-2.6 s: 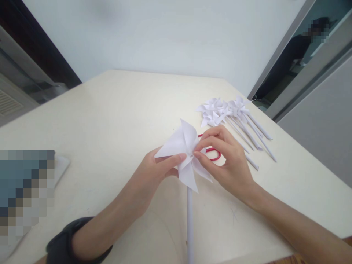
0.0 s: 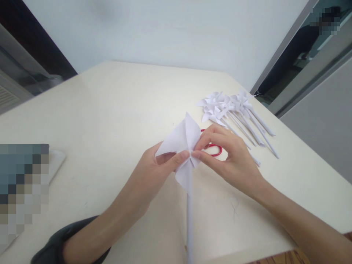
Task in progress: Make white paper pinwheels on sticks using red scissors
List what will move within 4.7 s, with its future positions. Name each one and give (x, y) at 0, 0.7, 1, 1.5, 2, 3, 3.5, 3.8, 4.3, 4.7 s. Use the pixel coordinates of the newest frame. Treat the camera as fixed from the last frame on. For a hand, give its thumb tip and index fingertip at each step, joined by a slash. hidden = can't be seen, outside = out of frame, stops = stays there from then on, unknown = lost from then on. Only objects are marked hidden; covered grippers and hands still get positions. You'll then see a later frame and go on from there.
left hand: (188, 153)/(191, 145) (184, 155)/(188, 145) (187, 156)/(190, 147) (189, 157)/(192, 148) (188, 155)/(190, 145) (187, 157)/(190, 146) (193, 168)/(196, 164) (190, 162)/(193, 163) (189, 153)/(190, 154) (183, 154)/(189, 150)
right hand: (194, 153)/(198, 156) (193, 154)/(198, 158) (193, 155)/(199, 158) (194, 154)/(200, 161) (197, 151)/(200, 158) (197, 151)/(199, 149) (205, 144)/(199, 146) (209, 144)/(201, 150) (196, 152)/(197, 155) (197, 153)/(192, 155)

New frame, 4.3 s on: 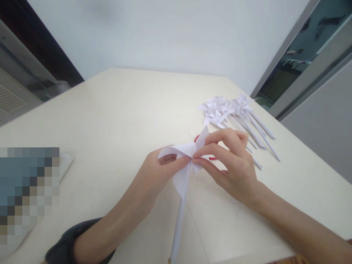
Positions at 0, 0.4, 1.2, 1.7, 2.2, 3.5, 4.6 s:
white paper pinwheel on a stick: (188, 163) (187, 162) (184, 159) (187, 161) (186, 157) (190, 156) (191, 157)
left hand: (191, 156)/(193, 157) (186, 156)/(192, 153) (187, 147)/(194, 151) (191, 151)/(198, 144) (191, 155)/(192, 155) (188, 152)/(197, 147) (187, 152)/(196, 150)
right hand: (199, 155)/(200, 158) (199, 156)/(194, 158) (209, 157)/(191, 154) (200, 155)/(198, 155) (198, 155)/(200, 159) (201, 150)/(200, 152) (201, 151)/(203, 150)

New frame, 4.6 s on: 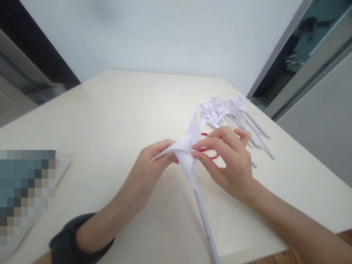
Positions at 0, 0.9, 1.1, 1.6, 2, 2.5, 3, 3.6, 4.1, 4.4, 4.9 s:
left hand: (183, 152)/(191, 150) (192, 155)/(196, 153) (188, 150)/(197, 148) (182, 156)/(190, 148) (180, 161)/(187, 161) (183, 158)/(191, 153) (184, 160)/(192, 157) (185, 152)/(193, 149) (183, 149)/(191, 148) (188, 155)/(186, 151) (188, 153)/(185, 151)
right hand: (196, 151)/(198, 149) (198, 148)/(197, 152) (200, 145)/(198, 148) (197, 149)/(196, 152) (202, 148)/(196, 153) (201, 147)/(199, 153) (203, 151)/(198, 158) (202, 148)/(200, 152) (198, 148)/(198, 152) (197, 147)/(198, 152) (197, 147)/(200, 154)

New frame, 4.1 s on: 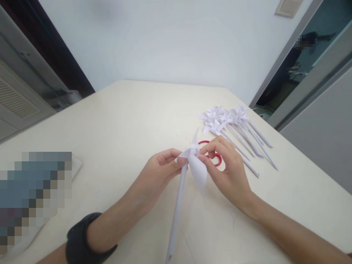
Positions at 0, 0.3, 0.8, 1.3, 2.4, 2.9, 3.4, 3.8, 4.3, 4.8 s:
white paper pinwheel on a stick: (191, 158) (194, 159) (195, 159) (196, 160) (192, 164) (184, 165) (181, 164) (181, 165) (181, 166) (177, 158)
left hand: (187, 156)/(195, 156) (192, 162)/(189, 158) (191, 160)/(189, 158) (190, 160)/(194, 159) (188, 163)/(196, 158) (189, 164)/(194, 165) (190, 162)/(194, 165) (188, 160)/(193, 161) (189, 161)/(193, 163) (187, 155)/(187, 157)
right hand: (201, 156)/(201, 159) (200, 154)/(201, 159) (200, 155)/(203, 162) (203, 156)/(206, 163) (200, 160)/(199, 162) (200, 159)/(196, 165) (195, 161)/(192, 161) (200, 159)/(195, 160) (220, 141)/(219, 142) (220, 139)/(218, 142)

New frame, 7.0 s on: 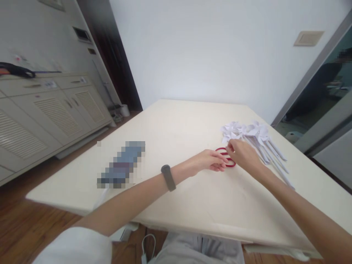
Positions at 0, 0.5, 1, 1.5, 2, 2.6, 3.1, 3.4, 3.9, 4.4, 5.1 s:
smartphone with white cable: (123, 164) (123, 164) (123, 164) (127, 170) (143, 183) (143, 187) stops
left hand: (227, 160)/(229, 162) (166, 206)/(171, 214) (105, 145)/(110, 142) (128, 135)/(138, 143) (144, 141)/(152, 150) (147, 141)/(155, 150) (145, 141)/(153, 150) stops
right hand: (230, 147)/(231, 151) (183, 177)/(185, 180) (172, 174)/(174, 177) (162, 168)/(165, 172) (173, 179)/(167, 176) (165, 190)/(144, 181) stops

